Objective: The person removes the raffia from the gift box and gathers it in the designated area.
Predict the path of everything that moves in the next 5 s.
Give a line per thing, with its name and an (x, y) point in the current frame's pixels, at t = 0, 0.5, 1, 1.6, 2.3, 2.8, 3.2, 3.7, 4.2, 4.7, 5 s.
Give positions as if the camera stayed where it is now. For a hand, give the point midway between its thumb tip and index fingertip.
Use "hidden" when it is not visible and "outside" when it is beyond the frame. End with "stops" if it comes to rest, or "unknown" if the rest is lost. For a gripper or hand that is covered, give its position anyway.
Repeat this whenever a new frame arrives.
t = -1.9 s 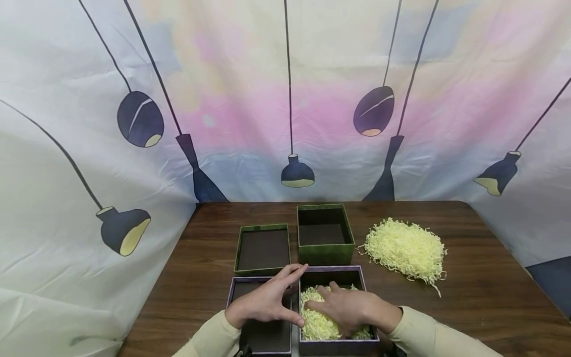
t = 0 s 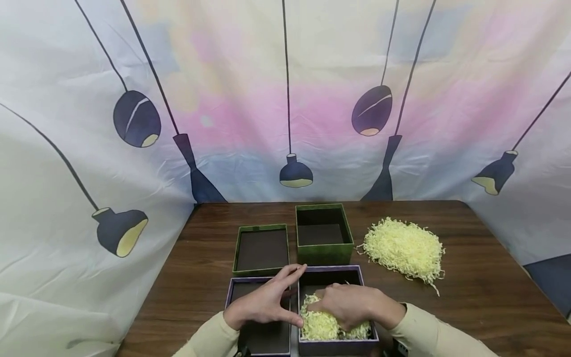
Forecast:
bunch of yellow raffia: (333, 318) (333, 316) (333, 314) (333, 311) (333, 307) (334, 302) (336, 299) (340, 296) (350, 291) (368, 285) (379, 287)
right hand: (318, 318) (321, 310) (325, 305) (320, 298) (323, 293) (324, 289) (326, 286) (332, 284) (343, 278) (363, 269) (373, 270)

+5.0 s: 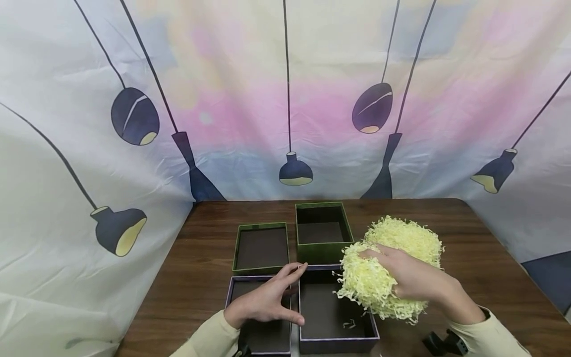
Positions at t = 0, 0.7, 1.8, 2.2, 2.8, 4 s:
bunch of yellow raffia: (379, 286) (390, 285) (407, 298) (411, 304) (415, 314) (417, 318)
right hand: (373, 269) (383, 269) (399, 279) (401, 287) (397, 305) (399, 312)

